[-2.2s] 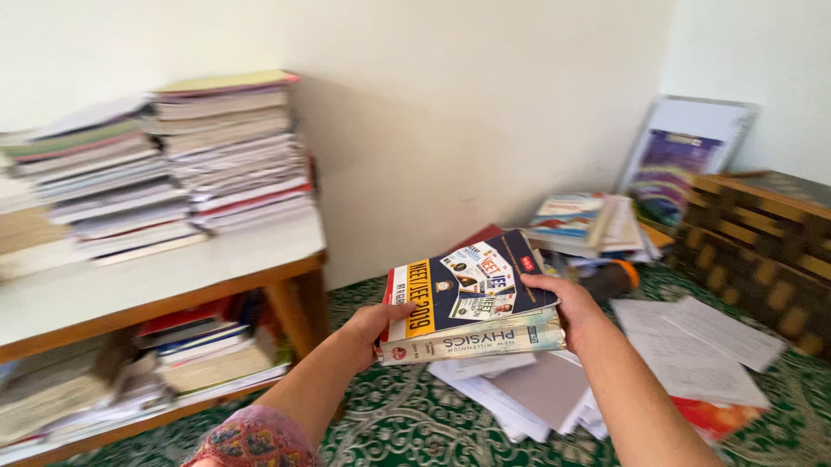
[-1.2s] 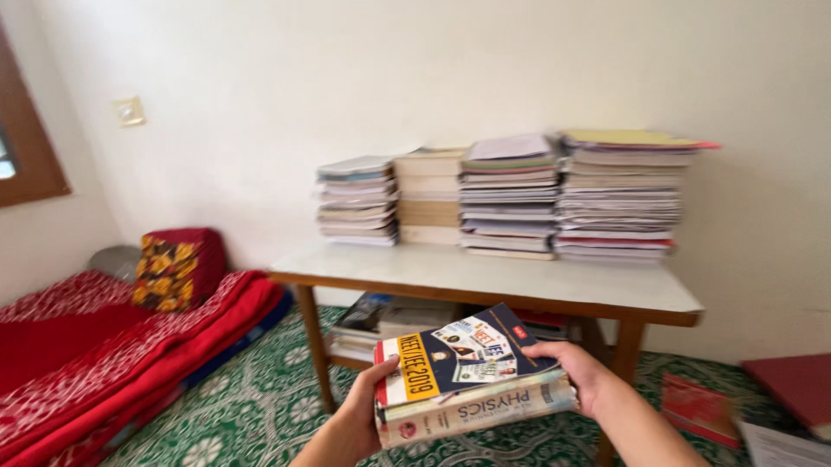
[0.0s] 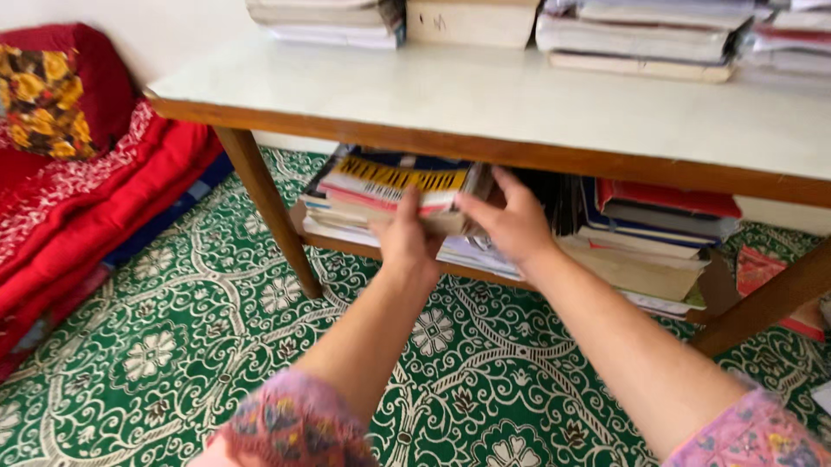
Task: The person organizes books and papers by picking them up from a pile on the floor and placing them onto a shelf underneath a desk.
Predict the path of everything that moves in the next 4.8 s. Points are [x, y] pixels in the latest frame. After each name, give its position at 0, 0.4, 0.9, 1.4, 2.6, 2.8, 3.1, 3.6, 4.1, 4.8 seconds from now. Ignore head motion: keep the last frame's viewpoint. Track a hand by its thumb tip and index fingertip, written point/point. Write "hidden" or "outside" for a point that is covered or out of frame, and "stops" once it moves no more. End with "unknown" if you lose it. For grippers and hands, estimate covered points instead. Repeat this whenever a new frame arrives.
stack of NEET/JEE and physics books: [400, 185] [421, 178] [424, 183] [464, 187] [480, 181] [482, 175] [500, 185] [496, 174] [504, 180] [483, 194]
left hand: [411, 190]/[390, 202] [364, 161]/[358, 204] [373, 156]/[390, 164] [415, 156]/[428, 166] [448, 173]/[414, 163] [453, 171]/[418, 162] [496, 217]/[442, 160] [511, 207]/[493, 158] [530, 225]/[498, 160] [564, 337]/[598, 266]
right hand: [459, 196]/[483, 164] [471, 188]/[489, 161] [440, 230]/[495, 160] [482, 220]/[534, 169] [534, 227]/[519, 185] [557, 209]/[524, 177] [576, 234]/[596, 167] [627, 209]/[600, 167] [611, 223]/[597, 164] [765, 323]/[784, 250]

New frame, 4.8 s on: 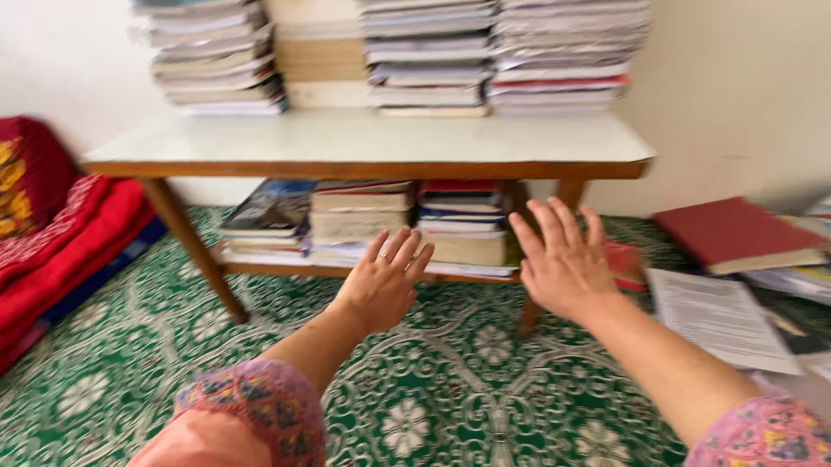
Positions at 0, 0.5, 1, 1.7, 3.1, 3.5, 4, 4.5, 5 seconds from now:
dark spiral notebook with printed sheet on top: [721, 319] [721, 319] [721, 319] [721, 319] [676, 311] [682, 309] [649, 327] [618, 369] [617, 367]
left hand: [415, 296]/[426, 244] [563, 305]/[591, 247] [735, 342]/[751, 279] [721, 368]/[684, 318] [667, 328]/[646, 334] [675, 323]/[659, 324] [626, 336]/[617, 339] [595, 390]/[585, 400] [589, 387]/[576, 384]
right hand: [525, 263]/[518, 215] [741, 317]/[741, 242] outside outside [768, 411]/[799, 396] [766, 412]/[799, 394] [763, 408]/[796, 391] [719, 397]/[729, 386] [673, 398]/[690, 406]

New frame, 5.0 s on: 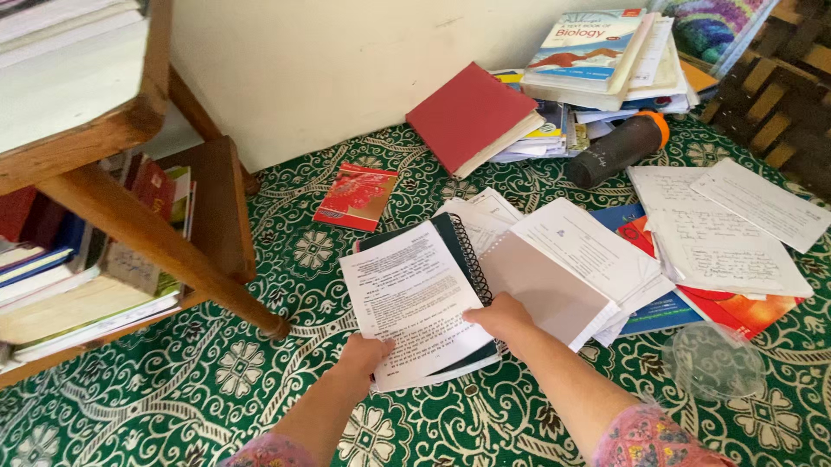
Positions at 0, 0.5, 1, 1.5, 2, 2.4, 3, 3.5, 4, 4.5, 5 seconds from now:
dark spiral notebook with printed sheet on top: [415, 302] [407, 296] [384, 248] [229, 198] hidden hidden hidden outside outside outside outside
left hand: [392, 340]/[384, 339] [377, 323]/[371, 317] [347, 285]/[350, 277] [158, 253]/[171, 253] outside unknown
right hand: [466, 317]/[489, 312] [464, 291]/[477, 277] [467, 250]/[501, 229] [384, 201]/[455, 160] outside/[214, 59] unknown

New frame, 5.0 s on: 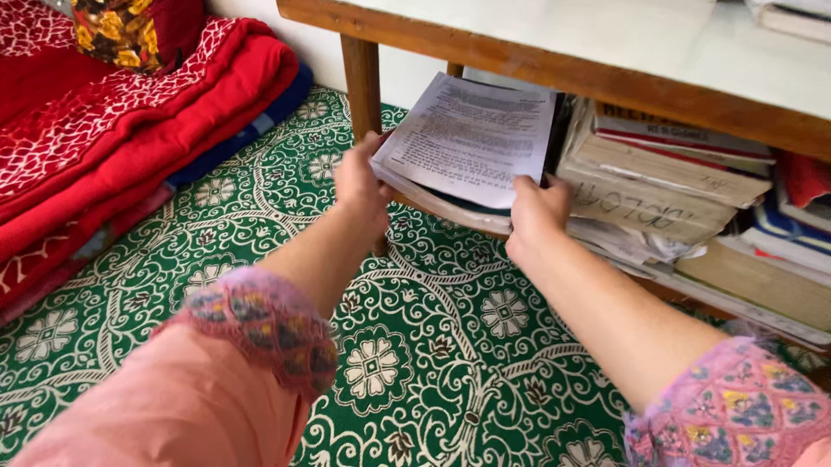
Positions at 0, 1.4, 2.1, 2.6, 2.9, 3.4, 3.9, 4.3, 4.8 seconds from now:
dark spiral notebook with printed sheet on top: [470, 143] [484, 122] [478, 138] [478, 138] hidden hidden hidden hidden hidden
left hand: [372, 136]/[383, 141] [426, 162]/[403, 184] [669, 313]/[640, 280] outside outside outside outside outside outside
right hand: [518, 175]/[517, 170] [516, 203]/[488, 160] outside outside outside outside outside outside outside

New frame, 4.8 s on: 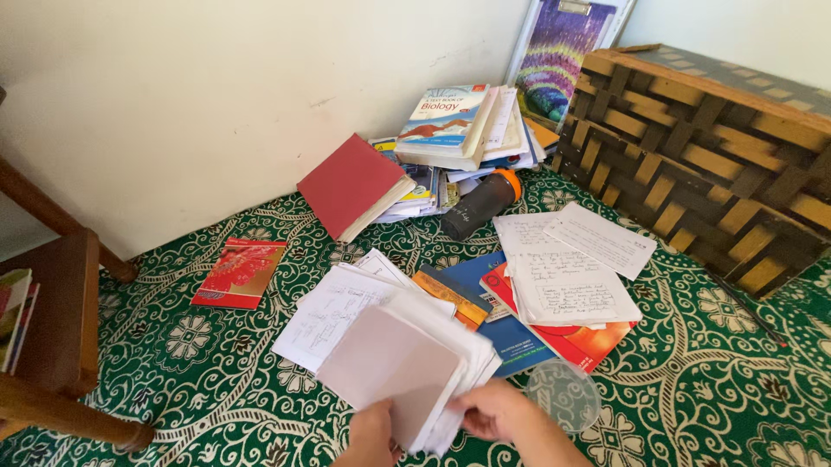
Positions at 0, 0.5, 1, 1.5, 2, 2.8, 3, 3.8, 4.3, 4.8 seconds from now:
gray-brown notepad with loose papers: [393, 368] [388, 379] [392, 397] [274, 460] [255, 459] [243, 445] [243, 445] [243, 445] [260, 446] [281, 449]
sheaf of white handwritten sheets: [335, 315] [335, 315] [335, 315] [335, 315] [362, 333] [368, 341] [376, 364] [392, 374] stops
left hand: [386, 391]/[389, 394] [388, 403]/[379, 412] [379, 429]/[375, 416] outside [266, 448]/[215, 428] [358, 384]/[331, 388] [356, 408]/[321, 402] [350, 409]/[352, 400] [242, 464]/[214, 449] outside
right hand: [449, 401]/[449, 395] [470, 353]/[483, 338] [435, 394]/[450, 387] outside/[330, 458] [404, 350]/[423, 324] [434, 344]/[456, 319] [451, 351]/[465, 346] [444, 367]/[457, 360] [448, 376]/[456, 362] [451, 376]/[461, 360]

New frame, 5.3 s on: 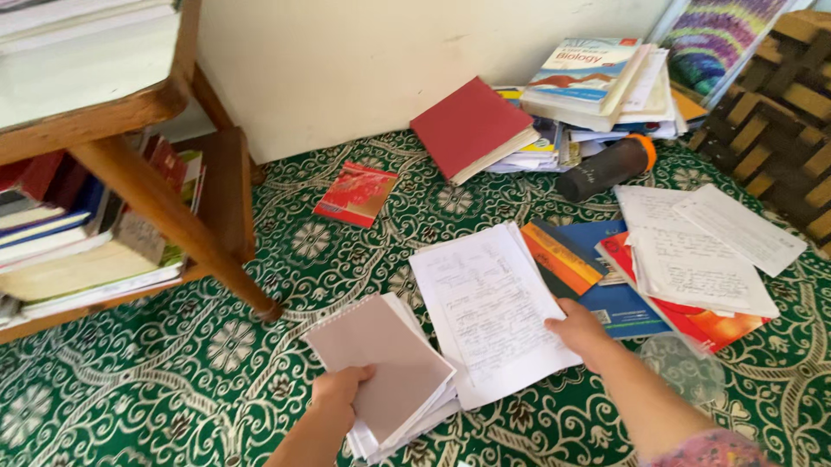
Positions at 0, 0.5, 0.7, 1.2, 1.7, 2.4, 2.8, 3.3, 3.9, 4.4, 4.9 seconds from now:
gray-brown notepad with loose papers: [380, 366] [302, 348] [286, 360] [365, 360] [368, 356] [371, 355] [371, 352] [372, 358] [257, 382] outside outside
sheaf of white handwritten sheets: [491, 311] [440, 306] [398, 338] [427, 415] [431, 413] [426, 406] [421, 403] [422, 408] [311, 424] outside outside
left hand: [371, 368]/[365, 368] [267, 352]/[282, 347] [245, 366]/[268, 366] [345, 360]/[344, 356] [354, 370]/[300, 391] [354, 380]/[345, 388] [369, 399]/[330, 401] [361, 409]/[326, 390] [234, 456]/[204, 443] outside outside
right hand: [546, 323]/[549, 309] [494, 318]/[492, 306] [436, 345]/[434, 328] [445, 365]/[446, 369] [412, 364]/[435, 351] [419, 362]/[438, 339] [421, 359]/[432, 335] [420, 370]/[423, 348] [314, 398]/[322, 384] [36, 434]/[63, 405] outside

